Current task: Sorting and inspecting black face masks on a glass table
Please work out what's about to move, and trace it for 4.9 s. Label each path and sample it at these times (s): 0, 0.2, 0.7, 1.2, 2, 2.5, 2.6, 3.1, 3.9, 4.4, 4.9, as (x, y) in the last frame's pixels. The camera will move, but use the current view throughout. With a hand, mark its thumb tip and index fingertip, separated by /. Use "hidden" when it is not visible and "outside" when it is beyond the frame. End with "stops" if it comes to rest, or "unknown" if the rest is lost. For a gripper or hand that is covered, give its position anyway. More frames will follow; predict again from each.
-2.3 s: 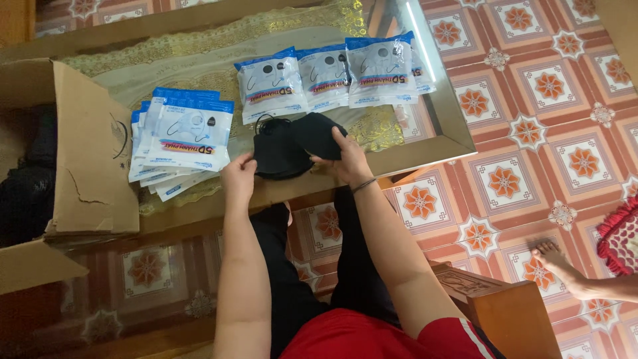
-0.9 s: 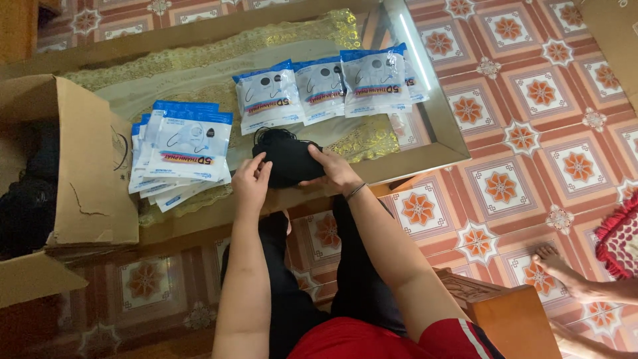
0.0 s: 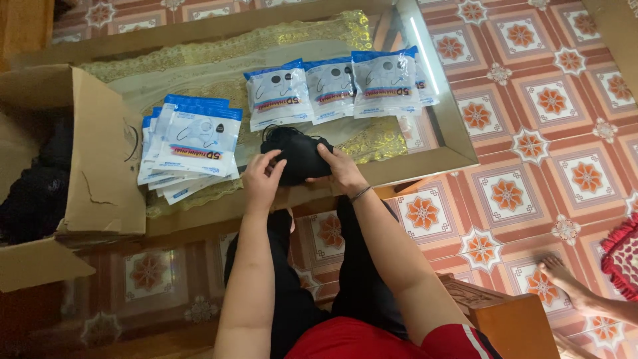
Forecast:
small stack of black face masks: (299, 158) (299, 159) (299, 157) (303, 152) (320, 145) (300, 157) (301, 157) (300, 158) (304, 152) (321, 144) (303, 154)
left hand: (284, 160)/(278, 151) (282, 163)/(277, 156) (275, 166)/(272, 158) (257, 156)/(257, 154) (258, 167)/(257, 162) (273, 157)/(272, 151) (279, 160)/(274, 151) (282, 163)/(276, 156) (265, 159)/(264, 155) (264, 169)/(263, 160) (261, 160)/(254, 155)
right hand: (317, 144)/(310, 149) (317, 146)/(312, 151) (319, 143)/(316, 149) (332, 138)/(330, 139) (344, 132)/(341, 133) (319, 145)/(315, 147) (321, 146)/(319, 149) (313, 148)/(311, 152) (340, 139)/(336, 143) (345, 134)/(341, 135) (323, 145)/(318, 144)

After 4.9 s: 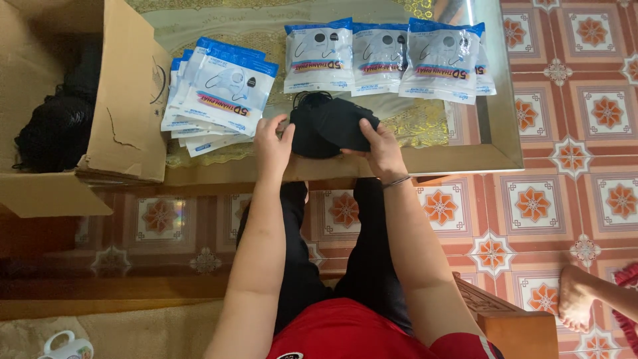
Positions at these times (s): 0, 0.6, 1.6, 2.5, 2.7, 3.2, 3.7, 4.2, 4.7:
small stack of black face masks: (339, 126) (332, 131) (327, 130) (315, 128) (320, 131) (322, 134) (327, 125) (326, 139) (321, 154)
left hand: (292, 124)/(285, 117) (305, 131)/(305, 127) (300, 123)/(301, 124) (305, 130)/(287, 121) (314, 140)/(294, 127) (316, 143)/(296, 123) (319, 142)/(300, 110) (303, 120)/(285, 102) (329, 153)/(321, 118)
right hand: (362, 119)/(357, 117) (363, 118)/(355, 123) (343, 132)/(344, 128) (335, 137)/(346, 122) (332, 145)/(344, 126) (332, 149)/(343, 133) (338, 138)/(347, 123) (336, 127)/(338, 128) (324, 140)/(329, 142)

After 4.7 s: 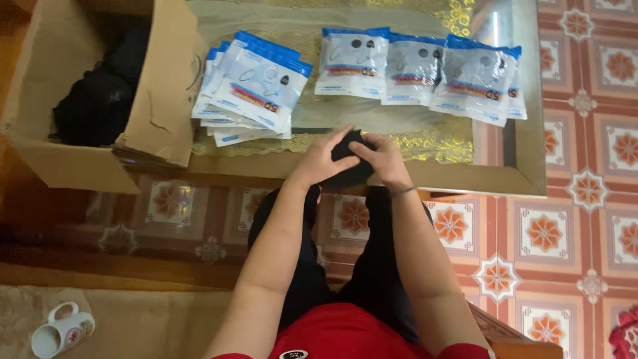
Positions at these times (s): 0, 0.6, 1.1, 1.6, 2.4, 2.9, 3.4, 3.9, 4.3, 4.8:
small stack of black face masks: (348, 160) (332, 134) (330, 134) (335, 137) (340, 148) (342, 158) (345, 161) (342, 163) (344, 152) (351, 148)
blue and white mask pouch: (262, 88) (262, 88) (264, 90) (273, 84) (376, 116) (388, 118) (390, 121) (375, 125) (360, 120) (359, 122)
left hand: (359, 160)/(354, 125) (330, 140)/(319, 123) (321, 143)/(310, 124) (332, 141)/(320, 122) (345, 150)/(338, 121) (345, 155)/(334, 124) (345, 134)/(336, 131) (348, 140)/(346, 130) (350, 142)/(343, 132) (350, 145)/(349, 137)
right hand: (351, 147)/(356, 149) (264, 125)/(263, 106) (261, 123)/(268, 123) (275, 102)/(283, 104) (367, 146)/(368, 142) (369, 141)/(372, 142) (357, 143)/(359, 149) (357, 145)/(360, 149) (347, 149)/(351, 153) (345, 152)/(351, 156)

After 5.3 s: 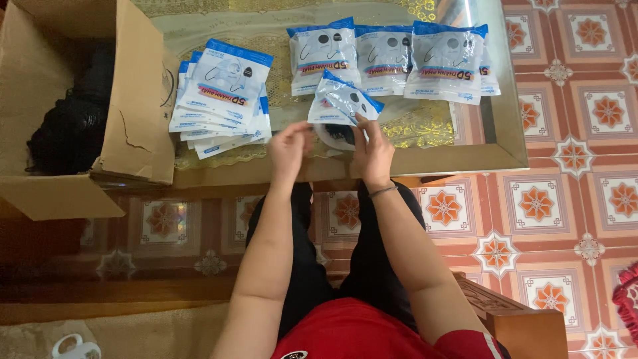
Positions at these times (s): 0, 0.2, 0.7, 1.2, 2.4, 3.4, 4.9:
blue and white mask pouch: (344, 108) (336, 112) (322, 101) (330, 123) (378, 61) (389, 58) (389, 58)
thick stack of black face masks: (67, 137) (67, 137) (67, 137) (67, 137) (67, 137) (67, 137) outside
left hand: (300, 139)/(310, 127) (292, 106)/(298, 119) (309, 126)/(305, 118) (287, 104)/(272, 101) (275, 107)/(282, 107) (144, 34)/(161, 36) outside
right hand: (357, 127)/(360, 131) (341, 135)/(343, 139) (369, 118)/(366, 115) (349, 124)/(348, 126) (392, 82)/(394, 87) (340, 105)/(340, 105) (322, 108)/(324, 102)

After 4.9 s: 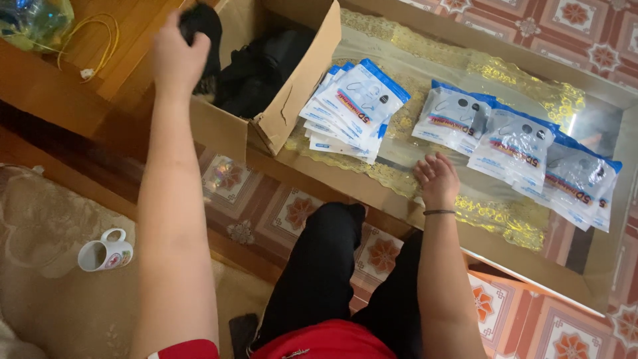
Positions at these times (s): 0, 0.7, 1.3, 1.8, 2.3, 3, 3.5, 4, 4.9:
thick stack of black face masks: (201, 45) (455, 174) (460, 177) (471, 173) (460, 175) (460, 176) (483, 183) (446, 181) (455, 181)
single black face mask: hidden hidden hidden hidden hidden (444, 161) (416, 169) (407, 167) hidden
left hand: (198, 36)/(187, 15) (456, 174)/(443, 149) (458, 175)/(454, 161) (447, 193)/(473, 179) (440, 162)/(433, 146) (422, 158)/(419, 155) (398, 168)/(399, 157) (396, 160)/(393, 154) (424, 168)/(423, 160)
right hand: (436, 160)/(438, 155) (456, 181)/(468, 163) (464, 184)/(464, 180) (509, 177)/(456, 170) (478, 186)/(470, 183) (471, 185)/(462, 181) (503, 191)/(493, 188) (463, 186)/(454, 185) (467, 184)/(458, 181)

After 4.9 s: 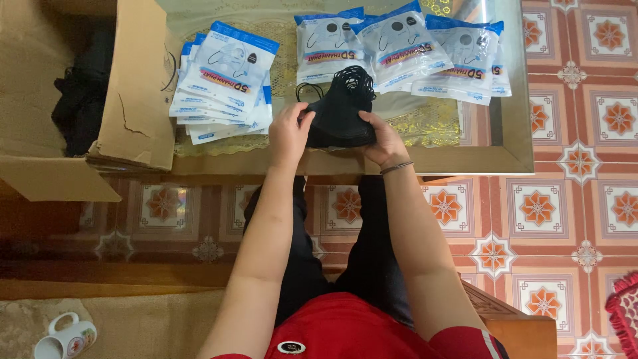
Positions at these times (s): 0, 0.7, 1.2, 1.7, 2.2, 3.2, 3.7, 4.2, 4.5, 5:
thick stack of black face masks: (344, 113) (367, 102) (367, 102) (348, 110) (343, 111) (357, 99) (364, 120) (364, 128) (345, 130) (348, 117)
left hand: (314, 113)/(307, 106) (289, 120)/(287, 115) (289, 127)/(285, 120) (308, 106)/(299, 104) (314, 114)/(307, 103) (286, 121)/(277, 116) (345, 127)/(340, 114) (349, 129)/(349, 114) (328, 120)/(325, 104) (326, 121)/(314, 109)
right hand: (360, 111)/(353, 110) (386, 104)/(381, 107) (386, 103)/(381, 104) (363, 114)/(358, 111) (354, 114)/(353, 108) (371, 106)/(373, 93) (369, 125)/(373, 119) (375, 129)/(374, 128) (360, 113)/(345, 121) (366, 107)/(352, 117)

